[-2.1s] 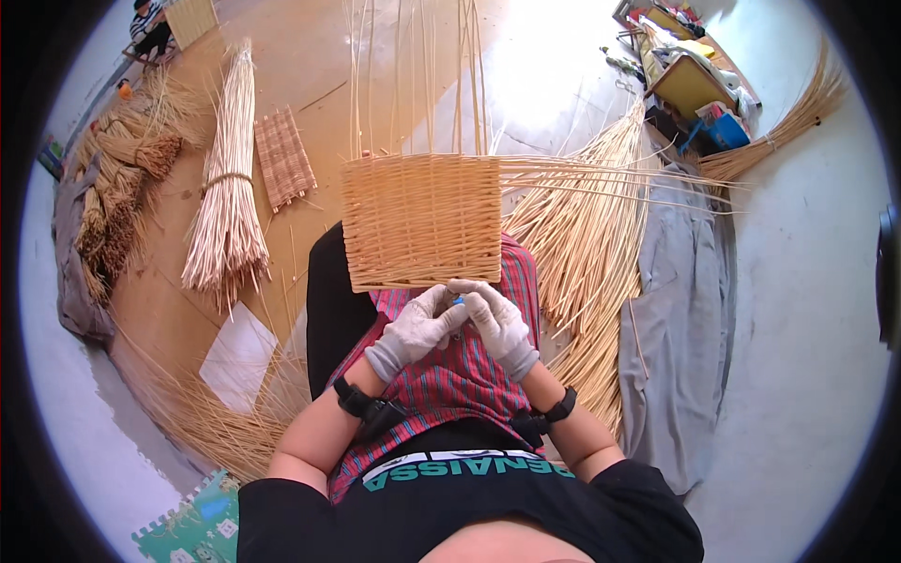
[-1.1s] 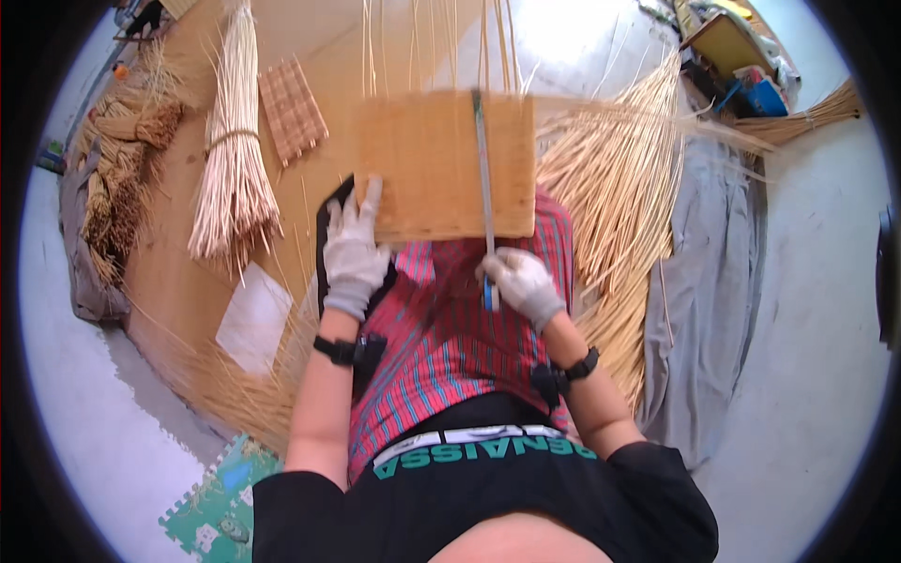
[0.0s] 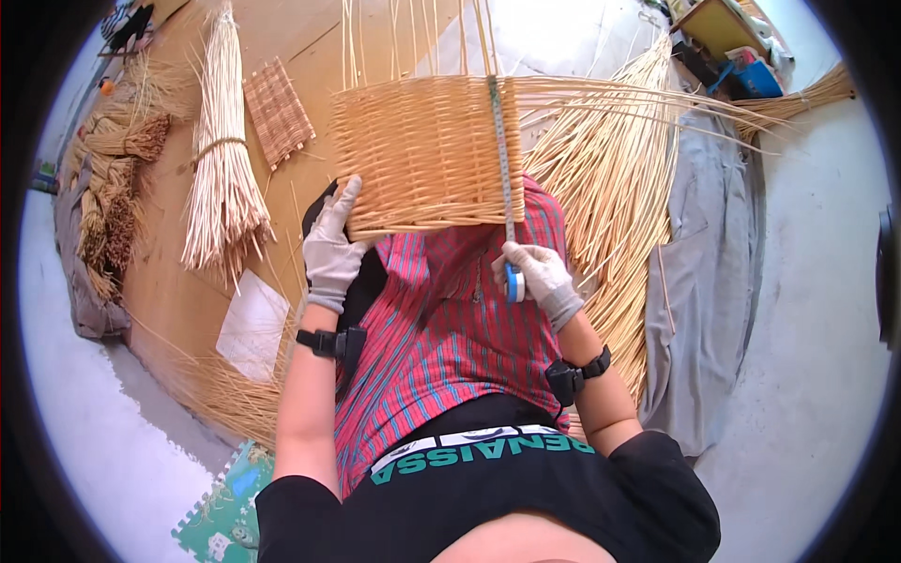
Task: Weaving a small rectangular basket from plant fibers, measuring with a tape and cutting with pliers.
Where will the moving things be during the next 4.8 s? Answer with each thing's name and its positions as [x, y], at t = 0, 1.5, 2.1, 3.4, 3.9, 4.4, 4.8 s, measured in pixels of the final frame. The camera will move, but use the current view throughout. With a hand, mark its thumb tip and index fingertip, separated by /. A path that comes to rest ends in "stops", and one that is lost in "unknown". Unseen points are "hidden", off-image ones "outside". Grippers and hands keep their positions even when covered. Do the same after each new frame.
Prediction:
woven rectangular basket: [427, 156] [430, 197] [445, 193] [438, 194] [434, 190] [413, 194] [431, 193]
blue and white tape measure: [514, 283] [475, 278] [520, 238] [568, 152] [549, 265] [520, 381] [520, 381]
left hand: [380, 234]/[353, 180] [317, 198]/[302, 185] [361, 180]/[347, 151] [319, 155]/[313, 149] [331, 153]/[332, 148] [514, 183]/[509, 141] [489, 256]/[464, 180]
right hand: [505, 241]/[494, 265] [459, 264]/[459, 261] [494, 228]/[492, 228] [549, 148]/[562, 154] [559, 232]/[546, 222] [548, 255]/[544, 242] [538, 151]/[521, 148]

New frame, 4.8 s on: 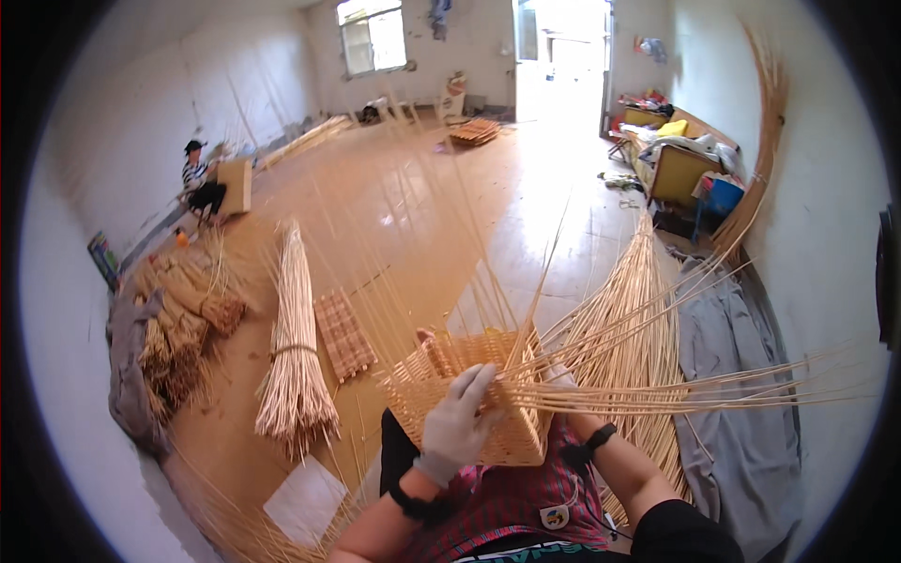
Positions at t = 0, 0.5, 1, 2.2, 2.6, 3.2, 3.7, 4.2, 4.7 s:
woven rectangular basket: [472, 394] [497, 387] [477, 378] [471, 400] [476, 394] [472, 397] [483, 402] [481, 403] [490, 396]
red-handled cutting pliers: hidden hidden hidden hidden hidden hidden hidden [586, 518] [608, 444]
left hand: [509, 419]/[488, 375] [550, 444]/[501, 389] [452, 402]/[419, 375] [432, 372]/[420, 360] [442, 379]/[427, 366] [468, 361]/[453, 365] [451, 365]/[447, 365] [445, 369]/[438, 367] [471, 368]/[465, 369]
right hand: [542, 357]/[533, 358] [569, 362]/[567, 366] [522, 358]/[535, 347] [420, 361]/[407, 345] [508, 338]/[514, 334] [487, 381]/[490, 370] [594, 472]/[596, 469] [573, 528]/[606, 513] [600, 456]/[594, 456]

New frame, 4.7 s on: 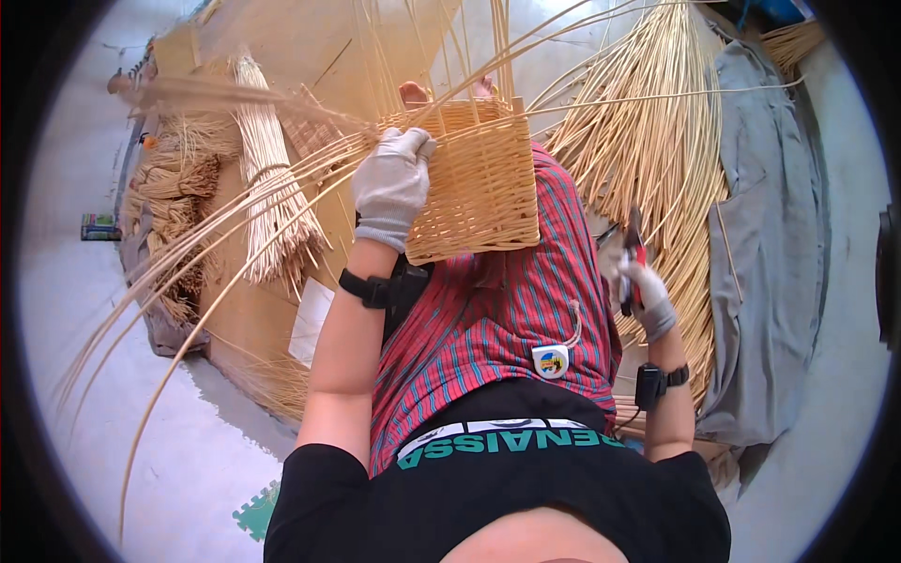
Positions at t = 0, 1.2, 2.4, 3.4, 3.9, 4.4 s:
woven rectangular basket: [465, 180] [464, 180] [457, 177] [452, 173] [442, 171] [442, 172]
red-handled cutting pliers: [633, 251] [476, 201] [536, 199] [564, 164] [525, 147] [524, 141]
left hand: [431, 145]/[424, 146] [435, 154]/[435, 147] [433, 181]/[428, 139] [424, 174]/[417, 130] [409, 160]/[401, 118] [411, 160]/[402, 117]
right hand: [622, 266]/[615, 263] [457, 223]/[466, 231] [515, 226]/[520, 203] [566, 189]/[589, 150] [526, 170]/[545, 145] [526, 168]/[549, 141]

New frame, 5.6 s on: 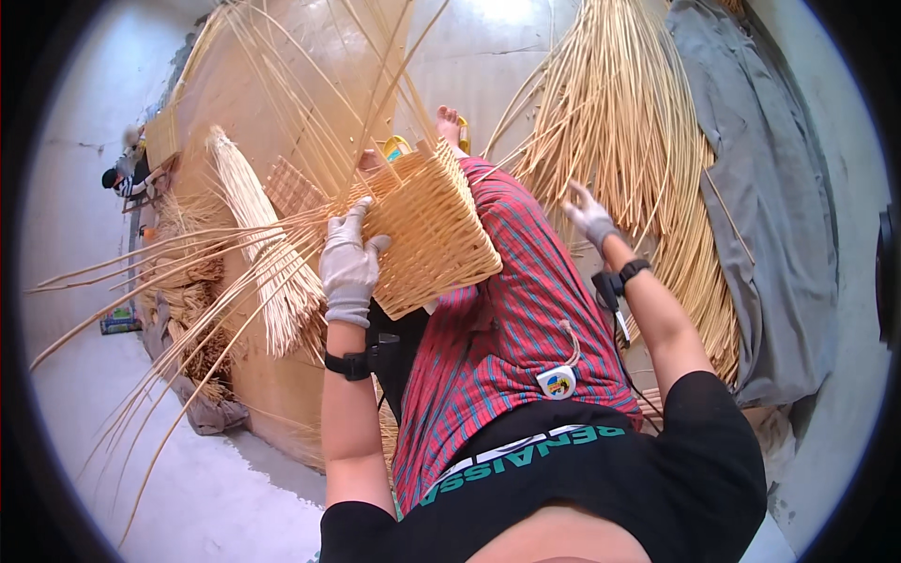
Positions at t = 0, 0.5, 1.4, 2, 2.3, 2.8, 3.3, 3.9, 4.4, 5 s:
woven rectangular basket: [420, 232] [410, 232] [399, 230] [403, 238] [412, 238] [412, 245] [404, 241] [394, 263] [422, 230] [418, 231]
left hand: [383, 240]/[363, 202] [431, 244]/[396, 201] [450, 207]/[421, 167] [430, 202]/[422, 169] [376, 220]/[370, 202] [382, 223]/[374, 202] [409, 448]/[404, 446] [359, 227]/[323, 207] [375, 223]/[350, 189] [360, 217]/[342, 200]
right hand: [563, 202]/[571, 179] [553, 145]/[552, 138] [443, 194]/[440, 154] [437, 187]/[429, 152] [403, 216]/[400, 177] [391, 215]/[395, 189] [404, 224]/[389, 203] [273, 259]/[281, 245] [445, 157]/[435, 162] [330, 152]/[312, 146]

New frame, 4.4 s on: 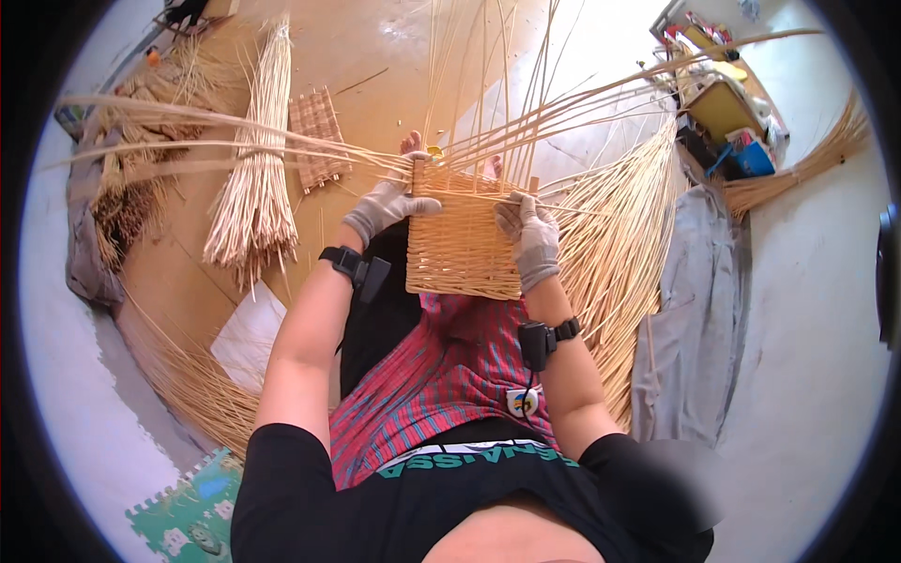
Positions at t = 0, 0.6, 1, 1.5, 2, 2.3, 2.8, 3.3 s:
left hand: [438, 203]/[430, 162] [430, 189]/[420, 165] [428, 188]/[420, 165] [426, 210]/[405, 185] [422, 232]/[406, 211] [437, 220]/[424, 212] [454, 209]/[452, 217] [455, 212]/[452, 214]
right hand: [527, 196]/[513, 194] [449, 124]/[437, 106] [425, 125]/[428, 74] [479, 187]/[478, 186] [492, 206]/[488, 216] [499, 213]/[491, 222] [502, 224]/[498, 230] [501, 228]/[497, 231]

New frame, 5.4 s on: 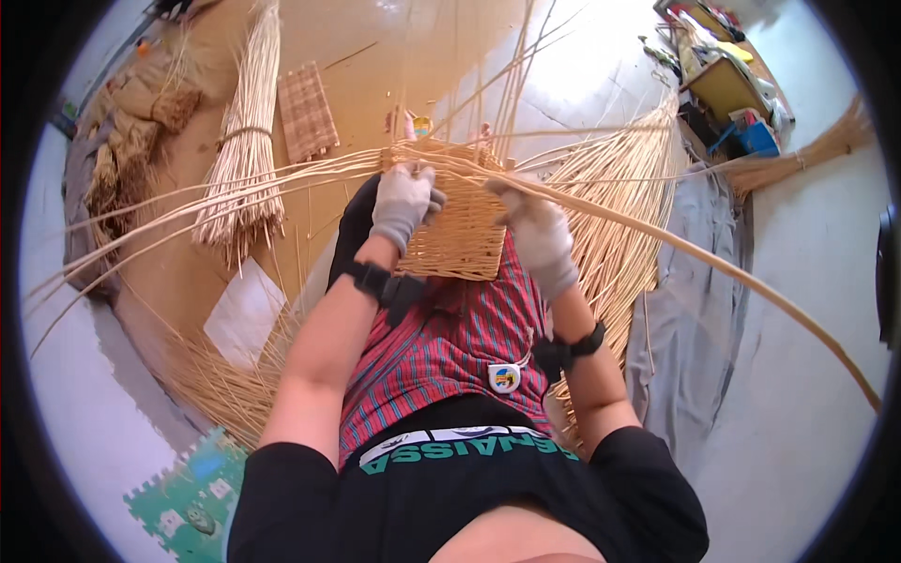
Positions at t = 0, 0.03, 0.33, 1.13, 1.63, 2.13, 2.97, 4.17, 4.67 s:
left hand: [438, 171]/[430, 174] [436, 171]/[425, 169] [483, 205]/[483, 154] [478, 195]/[455, 135] [485, 202]/[469, 142] [470, 172]/[469, 169] [458, 109]/[456, 102] [476, 141]/[466, 111] [472, 216]/[455, 197]
right hand: [521, 192]/[514, 186] [528, 182]/[522, 176] [528, 145]/[526, 146] [492, 94]/[481, 95] [564, 164]/[552, 159] [469, 158]/[461, 150] [457, 162]/[455, 161] [552, 189]/[546, 182] [507, 190]/[504, 187]

